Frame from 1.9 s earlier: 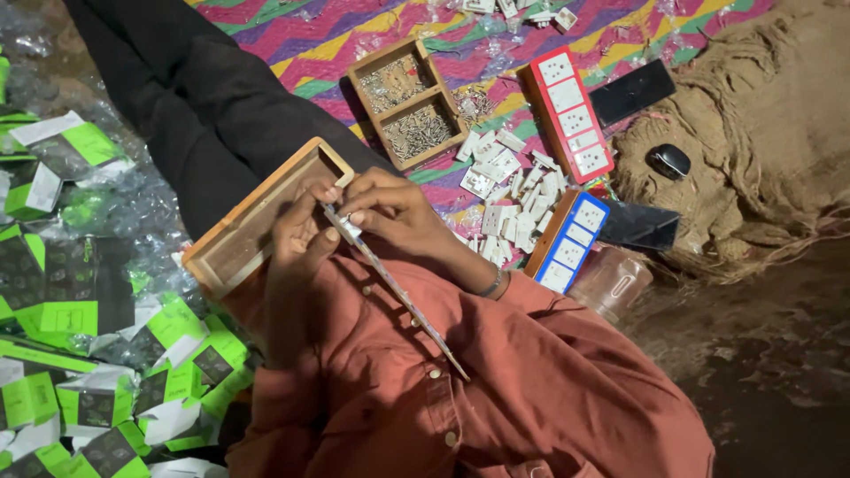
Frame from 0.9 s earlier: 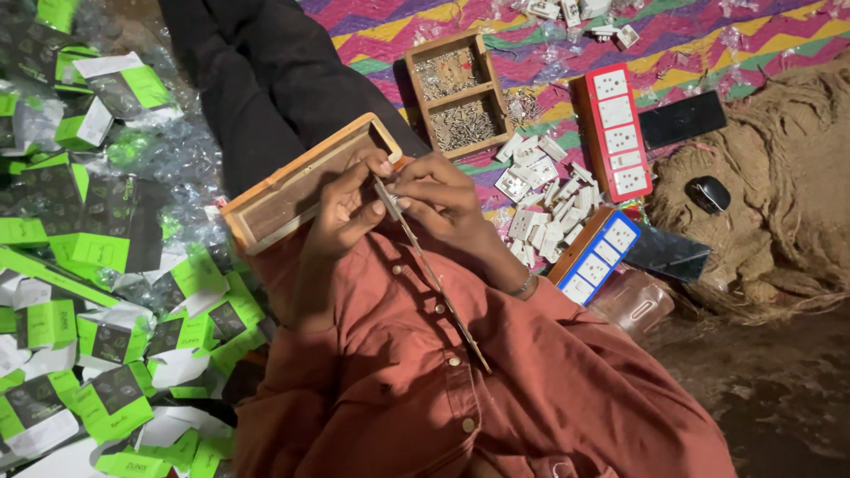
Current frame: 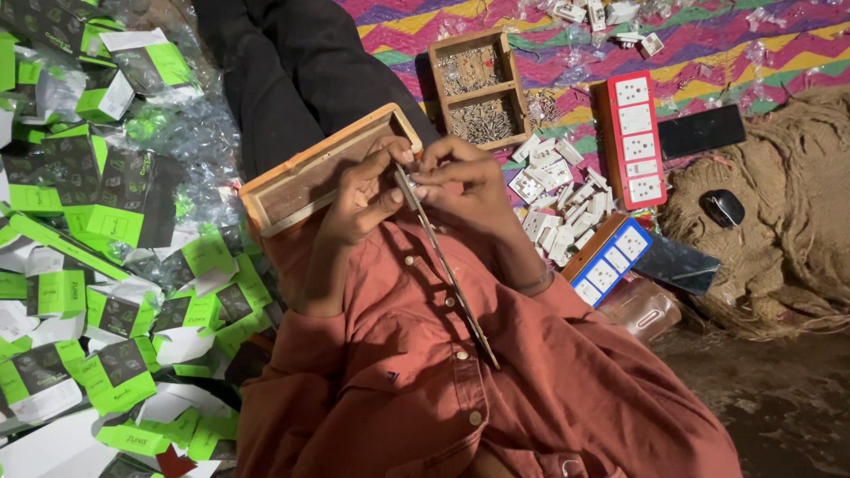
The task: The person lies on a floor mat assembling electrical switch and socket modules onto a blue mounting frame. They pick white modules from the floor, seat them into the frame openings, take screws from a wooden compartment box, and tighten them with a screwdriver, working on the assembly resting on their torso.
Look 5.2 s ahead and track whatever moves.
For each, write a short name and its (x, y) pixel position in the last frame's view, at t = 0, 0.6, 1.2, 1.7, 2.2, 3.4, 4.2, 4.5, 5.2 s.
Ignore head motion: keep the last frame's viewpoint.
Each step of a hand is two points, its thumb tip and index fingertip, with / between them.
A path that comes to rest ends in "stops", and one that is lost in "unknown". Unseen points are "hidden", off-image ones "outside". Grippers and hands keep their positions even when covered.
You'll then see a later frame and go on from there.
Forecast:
blue mounting frame with white socket: (446, 266) (445, 267) (449, 269) (450, 270) (452, 271) (449, 270) (358, 185) (382, 176) (382, 172)
left hand: (406, 192)/(410, 165) (404, 194)/(411, 169) (407, 195)/(414, 167) (410, 196)/(414, 170) (410, 198)/(415, 171) (405, 195)/(411, 168) (272, 213)/(258, 203) (320, 197)/(297, 188) (319, 203)/(288, 191)
right hand: (421, 196)/(415, 176) (424, 196)/(421, 183) (426, 191)/(423, 180) (421, 186)/(424, 184) (423, 180)/(420, 187) (435, 174)/(436, 173) (494, 111)/(495, 109) (491, 116)/(490, 108) (448, 434)/(430, 445)

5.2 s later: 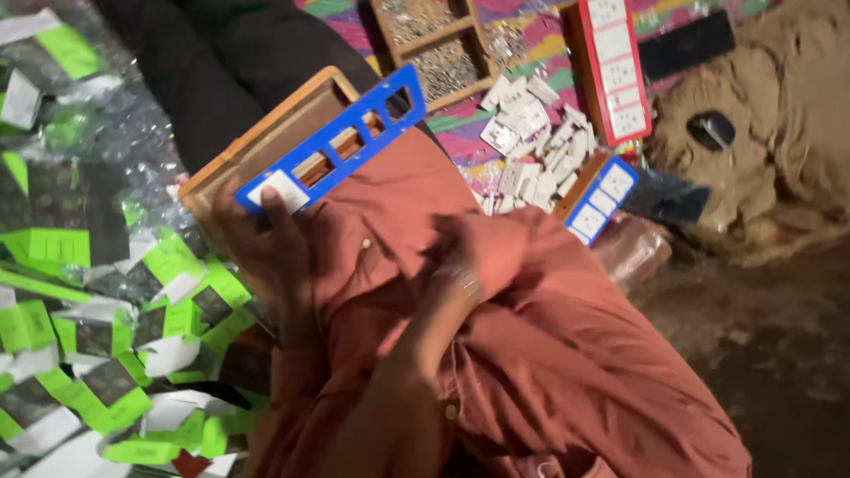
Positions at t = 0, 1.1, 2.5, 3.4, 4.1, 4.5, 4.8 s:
blue mounting frame with white socket: (333, 143) (336, 143) (374, 126) (371, 127) (370, 135) stops
left hand: (269, 189)/(234, 182) (266, 192)/(237, 182) (309, 186)/(295, 176) stops
right hand: (420, 435)/(401, 452) (379, 450)/(368, 452) (318, 193)/(326, 188) (369, 194)/(373, 189) (456, 85)/(453, 72) (433, 95)/(430, 82) (524, 58)/(528, 47)

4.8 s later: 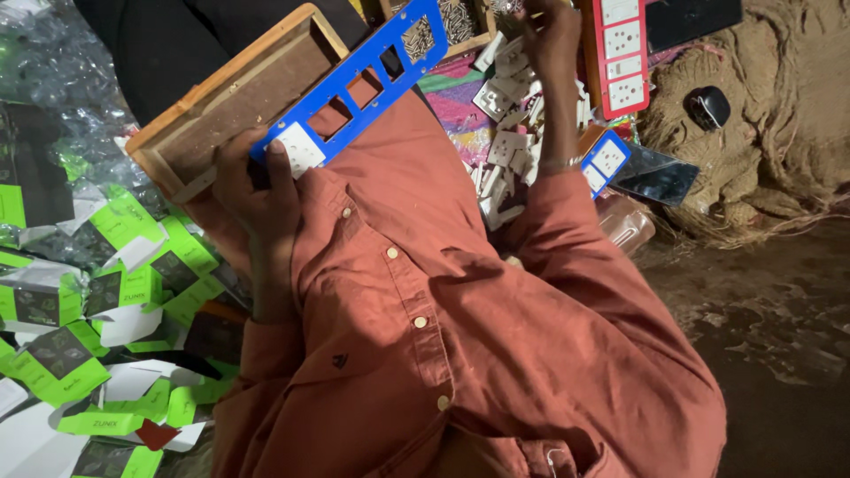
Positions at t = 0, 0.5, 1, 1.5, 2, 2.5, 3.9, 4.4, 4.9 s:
blue mounting frame with white socket: (353, 89) (352, 87) (354, 91) (356, 85) (359, 88) (359, 77) (382, 93) (361, 126) (349, 123)
long open wooden box: (240, 102) (240, 102) (240, 102) (240, 102) (240, 102) (240, 102) (240, 102) (255, 88) (161, 27)
left hand: (278, 144)/(263, 136) (276, 144)/(262, 136) (292, 145)/(266, 134) (296, 143)/(273, 130) (302, 142)/(275, 127) (303, 143)/(278, 118) (306, 148)/(288, 129) (271, 155)/(202, 76) (232, 104)/(195, 87)

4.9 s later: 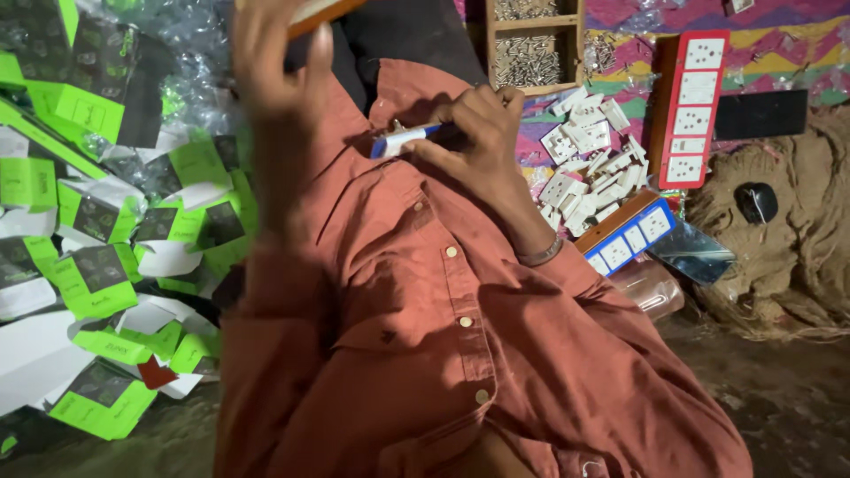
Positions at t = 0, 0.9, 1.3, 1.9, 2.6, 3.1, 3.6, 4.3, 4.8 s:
blue mounting frame with white socket: (438, 130) (304, 142) (374, 171) (394, 171) (399, 175) (403, 176) (404, 176) (403, 179) (382, 186)
left hand: (346, 86)/(322, 63) (250, 71)/(243, 52) (344, 83)/(349, 55) (365, 88)/(371, 51) (375, 91)/(378, 51) (376, 86)/(383, 50) (382, 94)/(384, 54) (379, 97)/(380, 62) (345, 118)/(344, 92)

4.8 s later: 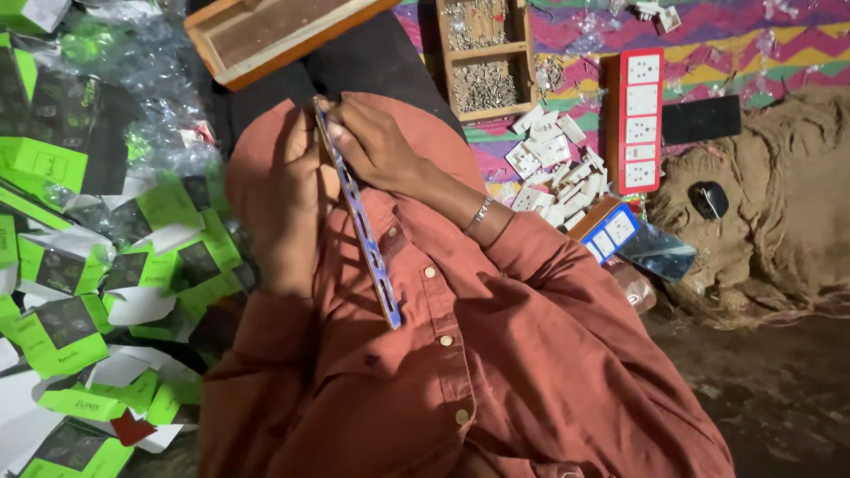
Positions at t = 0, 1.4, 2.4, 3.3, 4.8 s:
blue mounting frame with white socket: (357, 212) (371, 217) (354, 260) (350, 53) (380, 58)
left hand: (316, 151)/(313, 126) (328, 147)/(328, 118) (305, 181)/(290, 170) (355, 120)/(352, 95) (388, 153)/(371, 116)
right hand: (335, 131)/(338, 128) (339, 130)/(343, 132) (414, 84)/(426, 88) (471, 97)/(475, 93) (394, 146)/(403, 132)

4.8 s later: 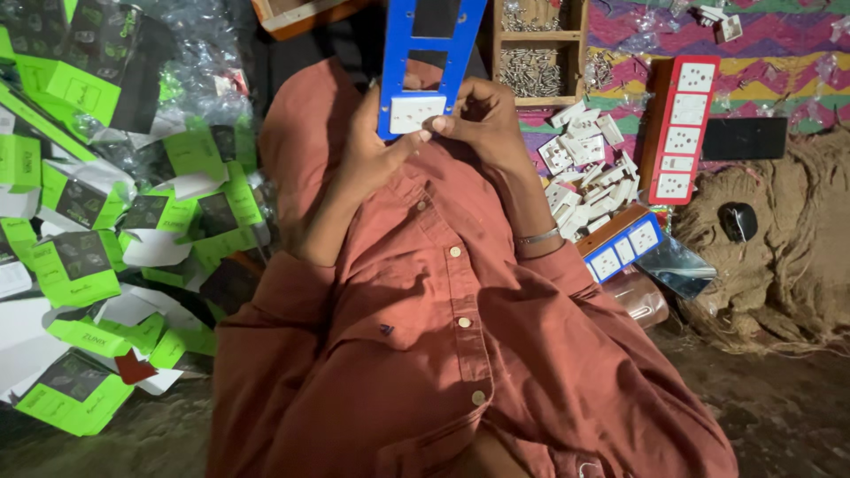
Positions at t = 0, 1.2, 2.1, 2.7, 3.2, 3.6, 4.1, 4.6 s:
blue mounting frame with white socket: (433, 29) (326, 29) outside outside outside outside outside outside
left hand: (425, 130)/(413, 89) (326, 107)/(356, 77) (316, 100)/(349, 82) (339, 110)/(353, 67) (341, 107)/(350, 65) (335, 107)/(346, 64) (340, 112)/(353, 69) (347, 117)/(359, 70)
right hand: (433, 123)/(444, 110) (493, 17)/(499, 5) outside (372, 105)/(365, 93) (372, 108)/(365, 98) (372, 118)/(363, 100) (377, 126)/(369, 109) (379, 127)/(374, 112)

